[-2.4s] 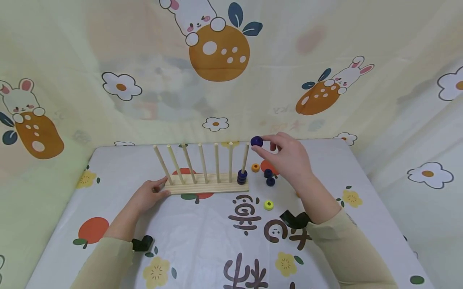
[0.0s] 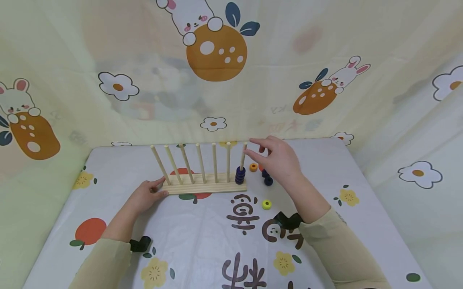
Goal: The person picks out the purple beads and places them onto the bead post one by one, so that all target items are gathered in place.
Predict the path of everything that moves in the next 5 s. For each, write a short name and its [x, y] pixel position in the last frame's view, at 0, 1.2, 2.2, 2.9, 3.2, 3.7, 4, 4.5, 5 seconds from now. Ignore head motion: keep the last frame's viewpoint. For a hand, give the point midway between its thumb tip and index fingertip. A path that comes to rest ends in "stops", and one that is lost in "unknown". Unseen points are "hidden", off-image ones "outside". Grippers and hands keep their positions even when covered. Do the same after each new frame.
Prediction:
purple bead: [268, 181] [268, 181] [268, 180] [268, 180] [268, 179] [269, 178] [270, 175] [269, 170] [267, 161]
right hand: [255, 147] [271, 168] [275, 179] [275, 181] unknown

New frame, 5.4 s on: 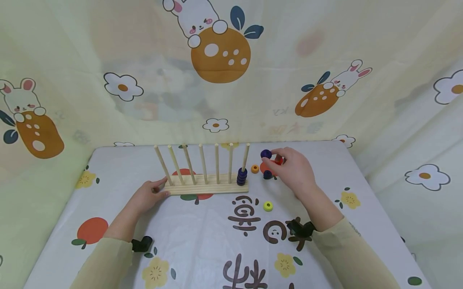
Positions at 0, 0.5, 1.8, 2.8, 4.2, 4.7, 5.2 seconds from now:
purple bead: [266, 154] [262, 145] [247, 144] [243, 168] stops
right hand: [274, 157] [269, 147] [255, 145] [256, 146] [271, 166] [274, 171] [274, 173]

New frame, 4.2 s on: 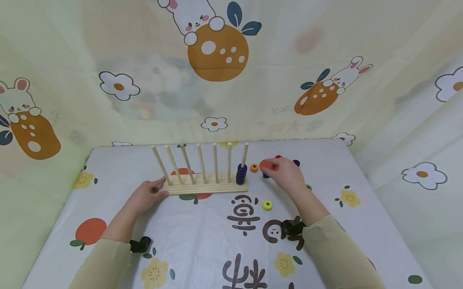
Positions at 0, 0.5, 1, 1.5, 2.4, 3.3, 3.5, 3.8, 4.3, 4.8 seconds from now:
purple bead: [265, 175] [266, 173] [267, 173] [267, 173] [268, 167] [266, 157] [265, 154] [263, 151] [260, 145] [254, 142]
right hand: [271, 165] [273, 170] [273, 172] [273, 173] [274, 168] [273, 158] [273, 155] [270, 152] [267, 147] [261, 144]

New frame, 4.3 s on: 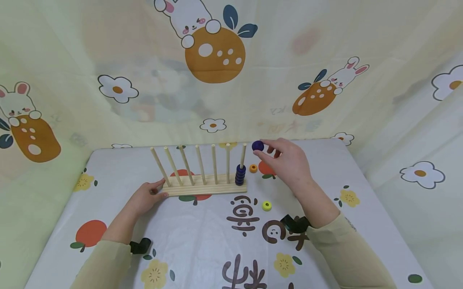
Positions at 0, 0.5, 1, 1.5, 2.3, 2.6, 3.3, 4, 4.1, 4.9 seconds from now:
purple bead: [258, 146] [252, 143] [247, 143] [244, 144] [242, 165] stops
right hand: [265, 147] [259, 144] [254, 144] [250, 144] [253, 147] [259, 148] [279, 153] [298, 160] [300, 161] [301, 164]

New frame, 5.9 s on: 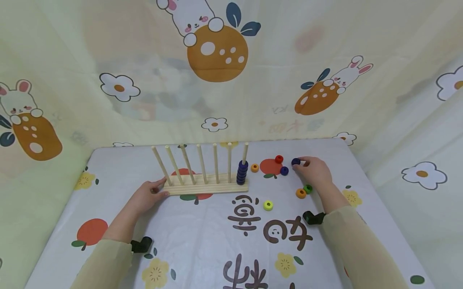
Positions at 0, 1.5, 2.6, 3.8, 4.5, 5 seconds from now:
purple bead: [296, 162] [283, 150] [265, 140] [248, 141] [244, 160] [244, 160]
right hand: [302, 163] [290, 151] [272, 140] [256, 143] [254, 145] [258, 148]

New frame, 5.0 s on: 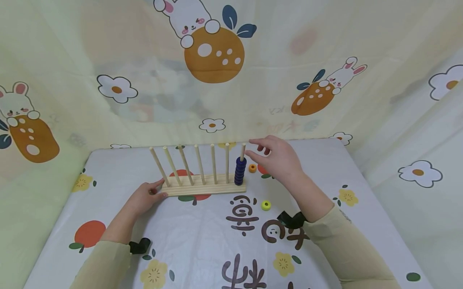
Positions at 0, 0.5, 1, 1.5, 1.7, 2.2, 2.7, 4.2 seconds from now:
purple bead: [282, 170] [282, 170] [282, 170] [282, 170] [282, 170] [281, 169] [282, 170] [276, 162]
right hand: [255, 148] [264, 155] [274, 161] [283, 165] [285, 167] [288, 169] [288, 171] [283, 163]

